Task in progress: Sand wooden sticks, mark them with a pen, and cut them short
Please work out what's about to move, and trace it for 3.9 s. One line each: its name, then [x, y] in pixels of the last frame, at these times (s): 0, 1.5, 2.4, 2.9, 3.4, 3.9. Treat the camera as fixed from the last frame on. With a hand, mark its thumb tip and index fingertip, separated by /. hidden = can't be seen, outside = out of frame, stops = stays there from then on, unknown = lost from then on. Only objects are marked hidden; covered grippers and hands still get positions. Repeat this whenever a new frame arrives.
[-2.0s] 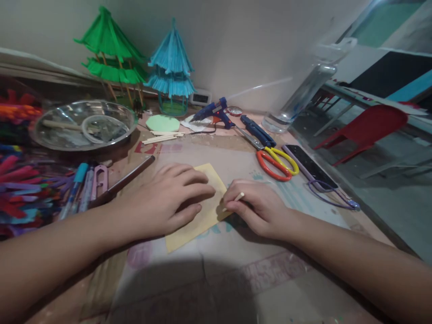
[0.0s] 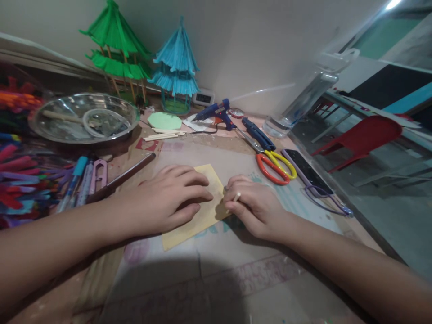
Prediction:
yellow sandpaper sheet: [198, 209] [197, 208] [198, 208] [198, 206] [191, 203] [82, 102]
thin wooden stick: [234, 202] [245, 170] [253, 177] [251, 181] [240, 182] [220, 165]
left hand: [199, 204]/[211, 202] [198, 202]/[211, 201] [199, 201]/[212, 200] [197, 201]/[210, 200] [184, 208]/[187, 171] [77, 83]/[72, 72]
right hand: [225, 200]/[226, 211] [245, 168]/[239, 176] [250, 159]/[251, 179] [252, 168]/[245, 186] [236, 165]/[234, 189] [204, 168]/[211, 166]

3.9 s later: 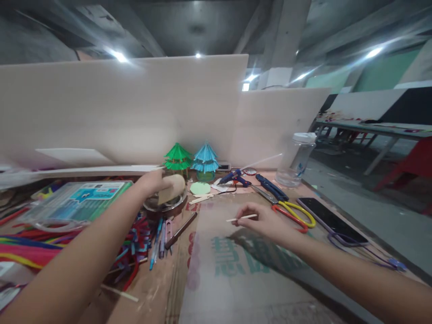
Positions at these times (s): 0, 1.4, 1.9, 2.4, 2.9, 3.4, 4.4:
yellow sandpaper sheet: [171, 188] [160, 196] [175, 203] [188, 196] [195, 205] [183, 191] [167, 191]
lavender pen: [163, 238] [163, 238] [163, 238] [181, 250] [246, 231] [249, 207] [251, 211]
left hand: [172, 182]/[169, 176] [169, 227]/[162, 225] [170, 224]/[162, 233] [188, 225]/[180, 237] [195, 202]/[198, 187] [173, 189]/[181, 182] [174, 204]/[175, 207]
right hand: [233, 220]/[237, 219] [254, 219]/[249, 221] [254, 218]/[249, 219] [244, 228]/[232, 217] [218, 215]/[217, 219] [238, 191]/[220, 200] [231, 197]/[218, 212]

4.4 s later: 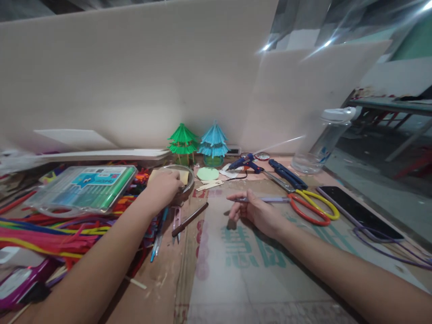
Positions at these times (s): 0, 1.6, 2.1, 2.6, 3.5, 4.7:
lavender pen: [265, 200] [319, 197] [317, 193] [315, 198] [284, 237] [262, 235]
clear plastic triangle ruler: hidden [280, 200] [282, 200] [279, 203] [250, 230] [244, 242]
right hand: [243, 185]/[227, 200] [292, 182]/[293, 192] [294, 181]/[293, 190] [290, 183]/[287, 194] [261, 223]/[259, 226] [248, 223]/[245, 225]

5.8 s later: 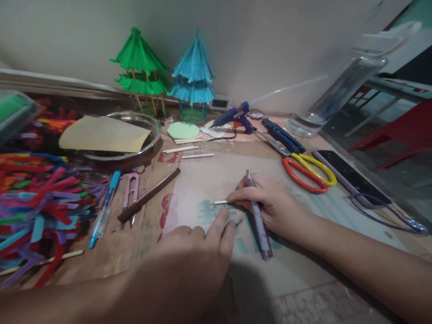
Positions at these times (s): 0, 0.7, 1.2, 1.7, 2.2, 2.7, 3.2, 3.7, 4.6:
lavender pen: [259, 215] [259, 215] [256, 218] [254, 217] [259, 216] [259, 216] [259, 216] [259, 218] [304, 197]
right hand: [236, 199]/[227, 203] [236, 200]/[227, 205] [234, 200]/[226, 207] [233, 200]/[225, 206] [238, 199]/[229, 207] [239, 201]/[229, 207] [239, 200]/[229, 207] [239, 200]/[228, 206] [241, 191]/[254, 200]

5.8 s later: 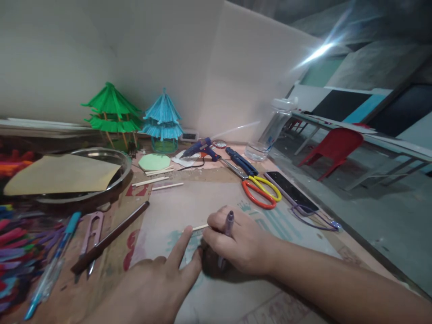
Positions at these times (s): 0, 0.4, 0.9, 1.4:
lavender pen: [226, 238] [224, 237] [248, 224] [241, 215]
right hand: [207, 242]/[203, 241] [208, 241]/[203, 240] [214, 217]/[200, 215] [209, 216]/[219, 222]

